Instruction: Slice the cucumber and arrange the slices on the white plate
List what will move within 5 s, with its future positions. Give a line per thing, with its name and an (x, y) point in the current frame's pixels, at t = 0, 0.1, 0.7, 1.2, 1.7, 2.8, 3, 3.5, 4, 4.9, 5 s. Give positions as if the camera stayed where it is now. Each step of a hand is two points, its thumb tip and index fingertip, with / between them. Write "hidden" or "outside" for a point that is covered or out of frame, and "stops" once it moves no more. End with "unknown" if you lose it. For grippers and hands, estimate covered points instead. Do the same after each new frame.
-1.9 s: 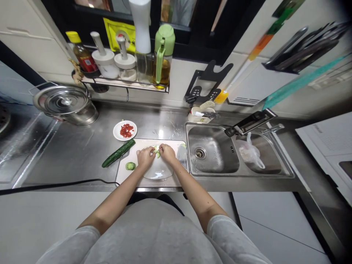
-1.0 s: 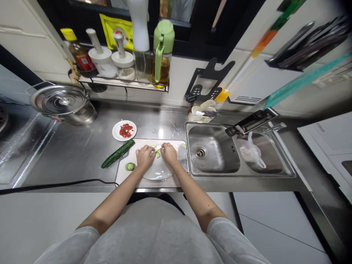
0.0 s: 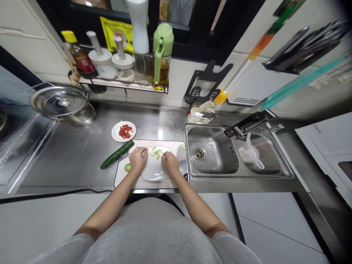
thin cucumber slice: hidden hidden hidden hidden hidden (129, 167) (130, 167) (130, 166) (129, 167) (155, 159) (157, 160)
left hand: (146, 151)/(148, 150) (145, 152)/(147, 150) (151, 152)/(153, 151) (151, 151)/(153, 150) (128, 159)/(129, 156) (128, 167)/(128, 166) (130, 164)/(129, 163) (129, 164)/(129, 163) (127, 166)/(128, 167) (153, 156)/(153, 153) (154, 156)/(155, 155)
right hand: (164, 156)/(163, 155) (162, 159)/(161, 157) (159, 161)/(157, 158) (159, 161)/(158, 158) (176, 164)/(173, 161) (176, 172)/(173, 168) (175, 171)/(172, 167) (160, 165)/(157, 162) (157, 167)/(154, 164) (160, 157)/(160, 158) (161, 158)/(161, 159)

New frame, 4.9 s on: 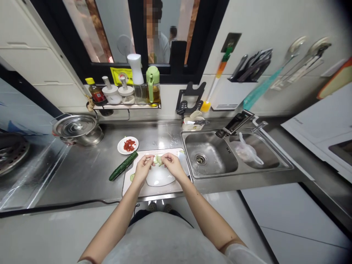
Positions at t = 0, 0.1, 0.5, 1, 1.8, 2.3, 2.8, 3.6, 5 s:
thin cucumber slice: (157, 160) (159, 161) (162, 162) (165, 162) (170, 170) (169, 167) stops
left hand: (155, 157)/(155, 156) (156, 157)/(157, 158) (159, 157)/(160, 162) (163, 161)/(162, 160) (169, 168)/(167, 164) stops
right hand: (161, 157)/(161, 159) (162, 158)/(162, 160) (165, 160)/(164, 161) (167, 162)/(166, 164) (173, 170)/(172, 172) (172, 167)/(172, 168) stops

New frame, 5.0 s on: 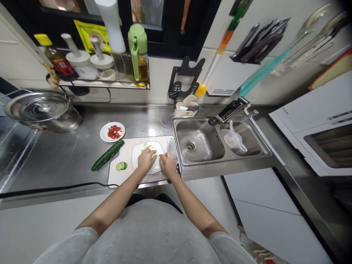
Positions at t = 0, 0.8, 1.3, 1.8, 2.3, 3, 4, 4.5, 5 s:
thin cucumber slice: hidden (120, 166) (120, 166) (119, 165) (134, 157) (145, 155) (143, 149) (148, 167) (155, 161)
left hand: (157, 155)/(156, 152) (116, 165)/(116, 163) (118, 166)/(115, 163) (120, 167)/(118, 165) (133, 155)/(131, 153) (139, 152)/(141, 151) (143, 153)/(141, 143) (150, 168)/(148, 159) (154, 162)/(154, 159)
right hand: (161, 158)/(160, 155) (166, 161)/(164, 159) (163, 161)/(161, 158) (163, 161)/(162, 159) (145, 156)/(144, 154) (147, 151)/(148, 153) (146, 154)/(146, 155) (150, 166)/(153, 168) (158, 160)/(159, 160)

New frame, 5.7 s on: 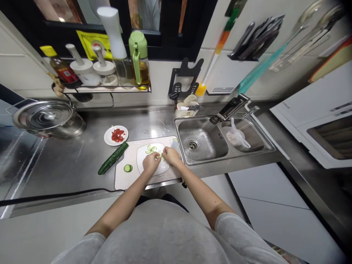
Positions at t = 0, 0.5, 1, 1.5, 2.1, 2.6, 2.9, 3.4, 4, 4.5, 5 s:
left hand: (159, 158)/(159, 155) (159, 157)/(159, 156) (160, 155)/(160, 155) (160, 155)/(160, 156) (160, 155)/(160, 156) (160, 154)/(160, 156) (150, 151)/(150, 149) (126, 164)/(125, 162) (126, 167)/(124, 164) stops
right hand: (163, 154)/(164, 152) (162, 153)/(163, 151) (167, 150)/(169, 149) (168, 153)/(169, 153) (168, 154)/(170, 153) (165, 157)/(169, 151) (172, 152)/(173, 148) (178, 156)/(178, 155) (176, 158)/(175, 157) stops

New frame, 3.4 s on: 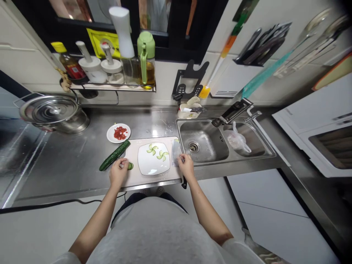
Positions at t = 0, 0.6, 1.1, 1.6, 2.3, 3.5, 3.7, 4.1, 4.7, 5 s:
thin cucumber slice: hidden (128, 165) (127, 165) (127, 166) (147, 165) (150, 166) stops
left hand: (127, 161)/(127, 159) (127, 165)/(125, 162) (128, 166)/(126, 164) (127, 164)/(127, 164) (144, 162)/(143, 158) (151, 162)/(149, 156) (152, 164)/(151, 159) (149, 166)/(151, 161) stops
right hand: (179, 157)/(179, 155) (177, 158)/(176, 157) (176, 159)/(175, 158) (175, 159)/(174, 158) (147, 165)/(147, 166) (154, 165)/(154, 167) (156, 167)/(155, 169) (156, 167)/(155, 169) (155, 168)/(155, 167) (155, 170)/(155, 169)

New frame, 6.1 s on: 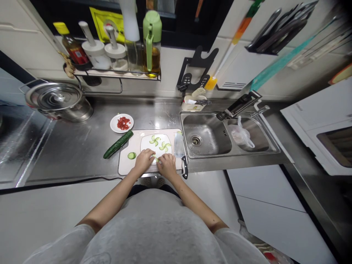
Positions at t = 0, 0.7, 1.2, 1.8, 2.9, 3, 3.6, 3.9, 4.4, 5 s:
thin cucumber slice: hidden hidden (132, 155) (132, 155) (133, 155) (133, 155) (133, 154) (131, 152) (142, 151) (145, 146)
left hand: (153, 156)/(156, 154) (152, 155)/(155, 153) (132, 155)/(131, 151) (132, 155)/(133, 152) (130, 155)/(132, 152) (130, 154)/(132, 152) (130, 154)/(131, 153) (127, 151)/(129, 151) (140, 146)/(139, 144) (141, 144)/(147, 150)
right hand: (158, 162)/(158, 160) (159, 160)/(159, 159) (165, 157)/(164, 159) (165, 156)/(164, 158) (165, 155)/(162, 158) (165, 155)/(162, 157) (164, 154)/(162, 156) (163, 153)/(161, 155) (148, 149)/(147, 147) (148, 144)/(148, 144)

